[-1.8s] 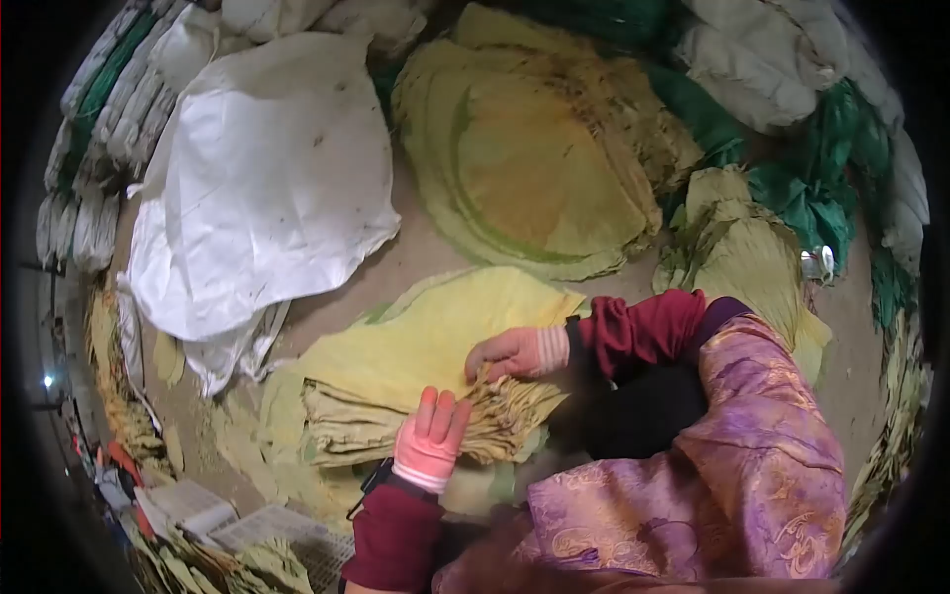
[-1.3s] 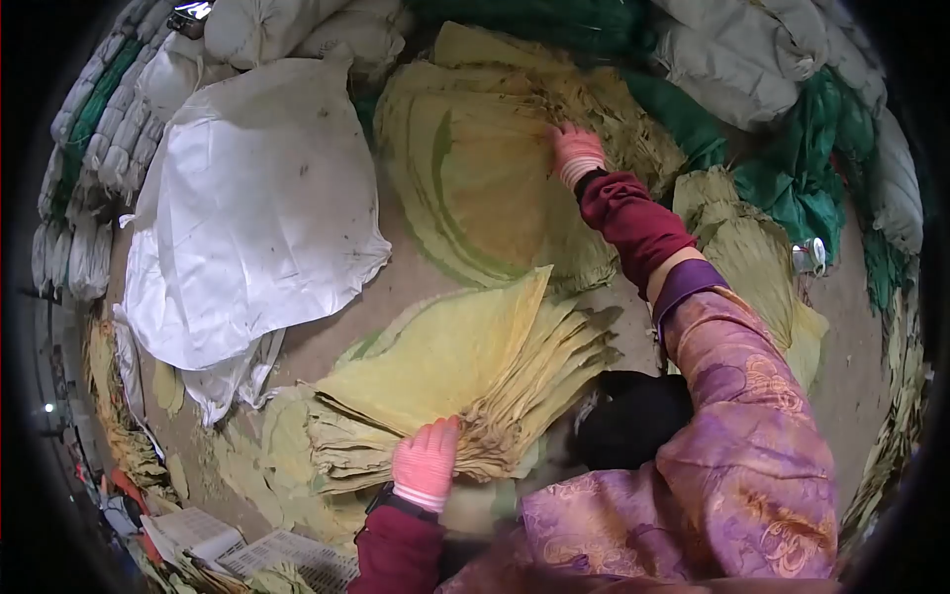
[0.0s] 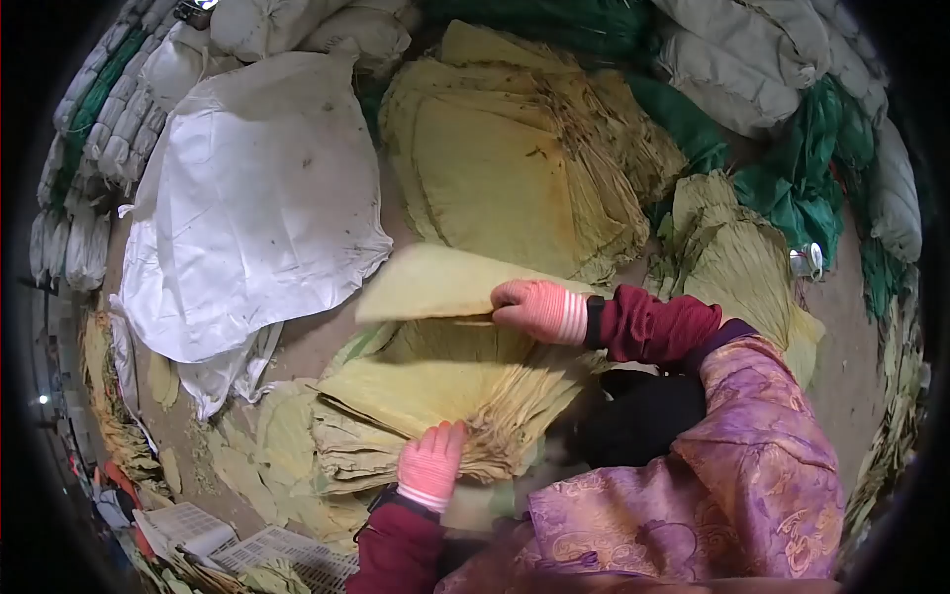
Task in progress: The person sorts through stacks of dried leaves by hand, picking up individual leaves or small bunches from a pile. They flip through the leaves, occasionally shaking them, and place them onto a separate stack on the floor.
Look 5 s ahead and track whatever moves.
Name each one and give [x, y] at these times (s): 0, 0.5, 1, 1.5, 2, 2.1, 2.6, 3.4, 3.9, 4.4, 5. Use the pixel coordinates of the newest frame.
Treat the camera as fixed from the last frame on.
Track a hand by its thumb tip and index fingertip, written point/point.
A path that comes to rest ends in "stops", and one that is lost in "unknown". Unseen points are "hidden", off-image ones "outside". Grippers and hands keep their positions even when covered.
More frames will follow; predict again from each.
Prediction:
large bundle of dried fan-shaped leaves: [445, 398] [364, 330] [265, 301] [257, 290] [201, 317] [223, 320] [424, 400] [435, 390] [434, 395] [409, 423] [438, 381]
ribbed dried fan leaf: [460, 285] [548, 191] [748, 355] [729, 272] stops
pale dried leaf with green patch: hidden hidden [526, 257] [536, 238] [449, 361] [446, 362] hidden hidden hidden hidden hidden
few yellow-green dried leaves: hidden hidden hidden hidden hidden [489, 199] [489, 204] [488, 195] [469, 180] [413, 365] hidden
left hand: [452, 451]/[456, 423] [263, 452]/[275, 428] [220, 456]/[197, 435] [205, 458]/[189, 434] [183, 497]/[179, 475] [215, 485]/[196, 468] [413, 463]/[418, 429] [424, 463]/[427, 435] [426, 461]/[430, 432] [424, 458]/[435, 434] [414, 455]/[415, 416]
right hand: [518, 312]/[501, 305] [609, 159]/[609, 151] [814, 352]/[818, 346] [605, 235]/[611, 217] [519, 398]/[494, 399] [530, 391]/[502, 382] [545, 167]/[542, 148] [544, 146]/[543, 136] [540, 129]/[525, 117] [461, 412]/[448, 408] [525, 141]/[532, 107]

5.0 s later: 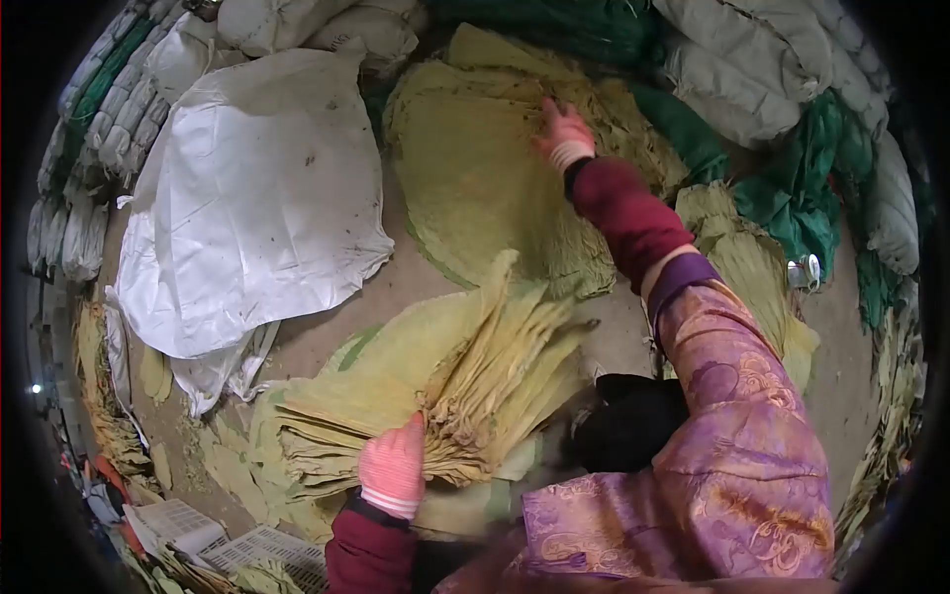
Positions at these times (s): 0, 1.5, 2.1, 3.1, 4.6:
large bundle of dried fan-shaped leaves: [438, 383] [436, 394] [412, 418] [438, 391] [400, 412]
pair of dried leaves: [482, 178] [446, 188] [354, 312] hidden hidden
broad olive fan leaf: hidden hidden [494, 188] [561, 143] [394, 376]
left hand: [412, 458]/[415, 418] [429, 462]/[433, 429] [433, 457]/[436, 427] [429, 463]/[432, 443] [421, 463]/[434, 435]
right hand: [530, 146]/[538, 112] [527, 187]/[530, 174] [473, 341]/[459, 334] [672, 163]/[677, 150] [462, 412]/[448, 413]

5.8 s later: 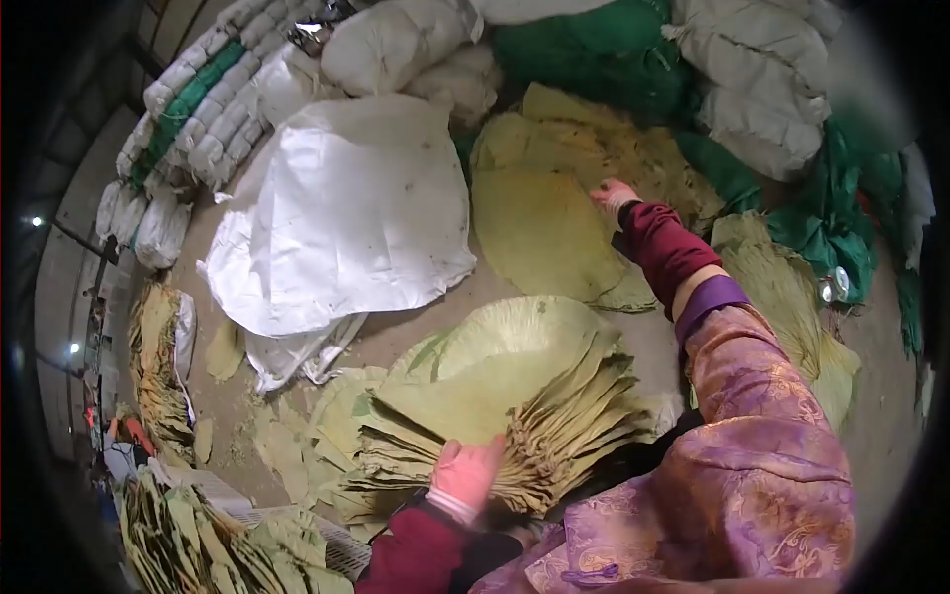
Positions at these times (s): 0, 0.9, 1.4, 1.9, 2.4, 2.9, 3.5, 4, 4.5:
large bundle of dried fan-shaped leaves: [505, 416] [509, 433] [496, 422] [476, 329] [445, 381] [666, 338] [609, 338] [644, 352] [630, 353]
left hand: [483, 469]/[496, 436] [499, 457]/[520, 438] [502, 443]/[508, 433] [363, 445]/[322, 422] [392, 475]/[420, 441] [586, 373]/[589, 366] [624, 401]/[626, 380] [621, 379]/[606, 367] [630, 393]/[632, 376]
right hand: [586, 196]/[601, 187] [552, 421]/[547, 423] [559, 374]/[548, 375] unknown

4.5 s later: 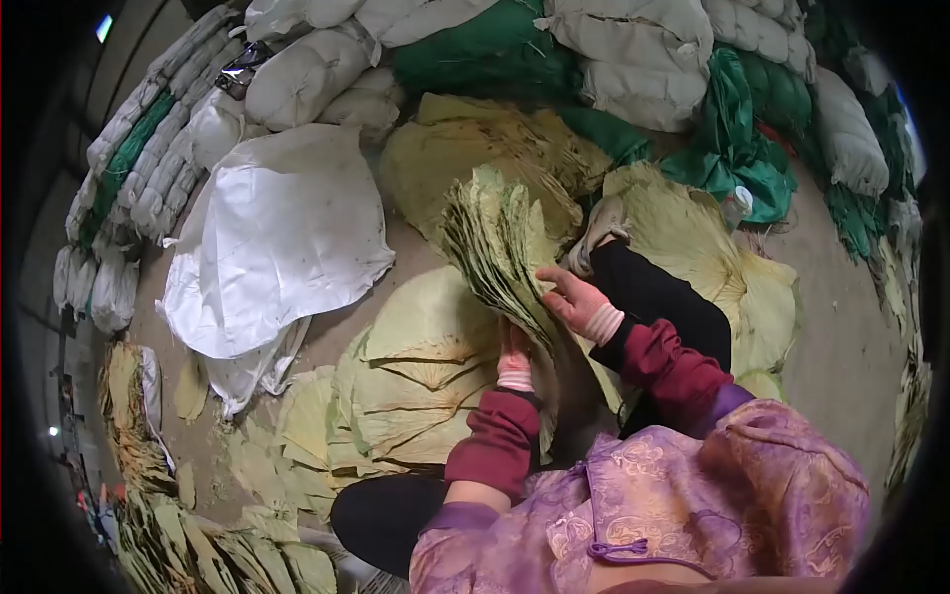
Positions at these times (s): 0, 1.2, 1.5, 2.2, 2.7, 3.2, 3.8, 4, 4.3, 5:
large bundle of dried fan-shaped leaves: [520, 282] [532, 290] [533, 292] [536, 289] [543, 295] [534, 303] [558, 271] [574, 268] [723, 176] [433, 244]
left hand: [535, 322]/[534, 308] [528, 329]/[516, 315] [523, 329]/[514, 317] [529, 329]/[525, 316] [520, 326]/[528, 318] [479, 331]/[480, 319] [430, 337]/[422, 328] [435, 336]/[425, 327] [444, 329]/[434, 318] [410, 347]/[415, 302]
right hand: [545, 299]/[542, 276] [547, 272]/[548, 271] [536, 269]/[545, 263] [530, 295]/[552, 282] [537, 276]/[560, 272] [546, 267]/[563, 267] [578, 169]/[596, 180] [608, 133]/[615, 141] outside [610, 132]/[590, 129]

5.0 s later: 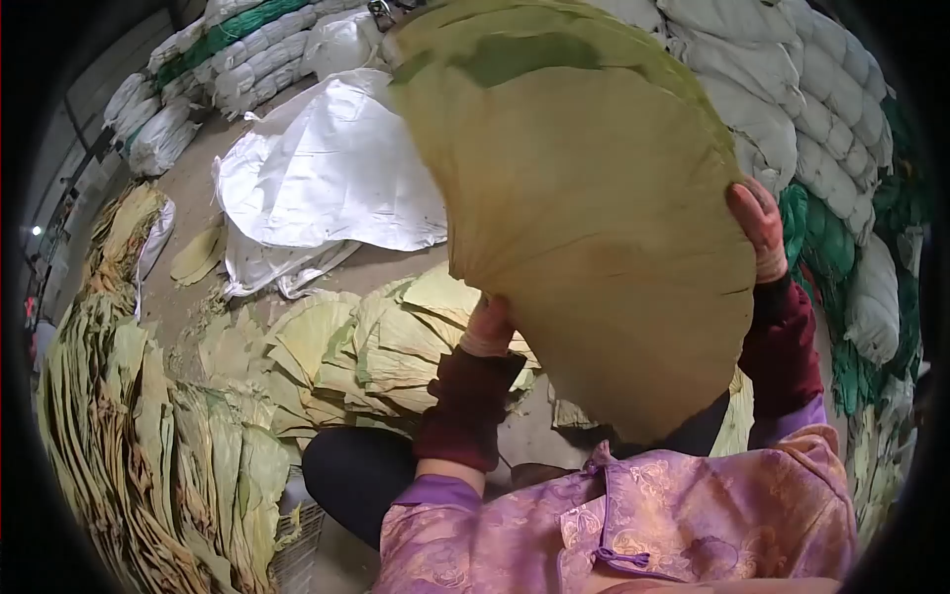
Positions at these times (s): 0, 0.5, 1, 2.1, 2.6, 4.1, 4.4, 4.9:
large bundle of dried fan-shaped leaves: [579, 208] [610, 299] [604, 248] [558, 315] [557, 318] [451, 227] [487, 384] [479, 380]
left hand: [501, 285]/[510, 257] [481, 313]/[487, 310] [541, 305]/[533, 281] [509, 373]/[500, 344] [518, 371]/[500, 339] [403, 306]/[374, 273] [499, 428]/[515, 415] [493, 434]/[506, 422]
right hand: [728, 186]/[716, 182] [657, 225]/[663, 241] [700, 201]/[690, 201] [557, 352]/[555, 340] [552, 352]/[550, 340] [716, 320]/[710, 300] [716, 288]/[718, 269] [522, 414]/[507, 404]

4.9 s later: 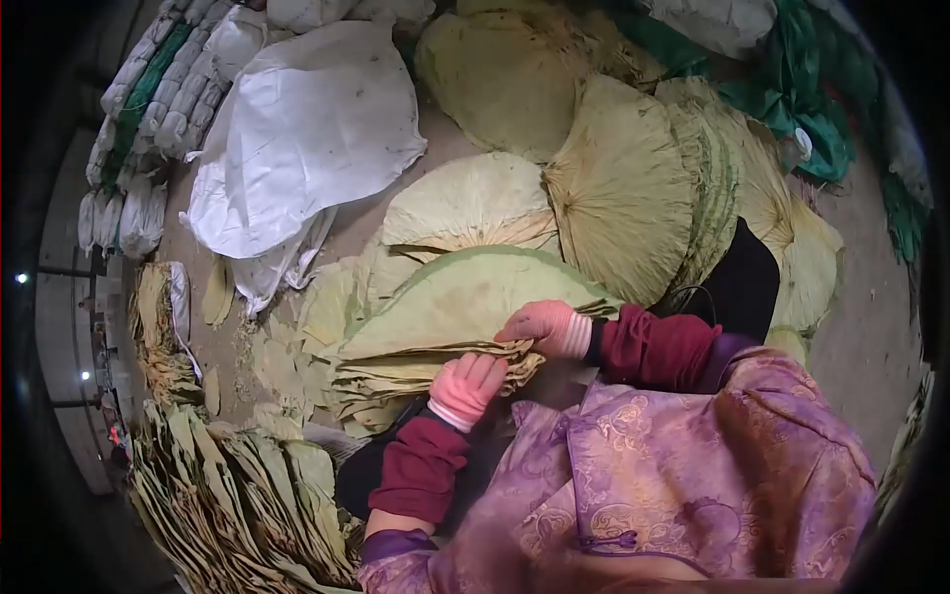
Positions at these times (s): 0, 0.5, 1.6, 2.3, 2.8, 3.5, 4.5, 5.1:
large bundle of dried fan-shaped leaves: [460, 327] [457, 321] [282, 186] [522, 232] [384, 327] [293, 348] [376, 215] [421, 268]
left hand: [492, 381]/[501, 366] [490, 365]/[504, 336] [241, 356]/[237, 332] unknown
right hand: [523, 346]/[500, 342] [518, 351]/[512, 347] [584, 221]/[590, 193] [589, 237]/[501, 142] [413, 316]/[392, 294] [391, 399]/[337, 284] [493, 307]/[464, 261] [444, 324]/[436, 312]

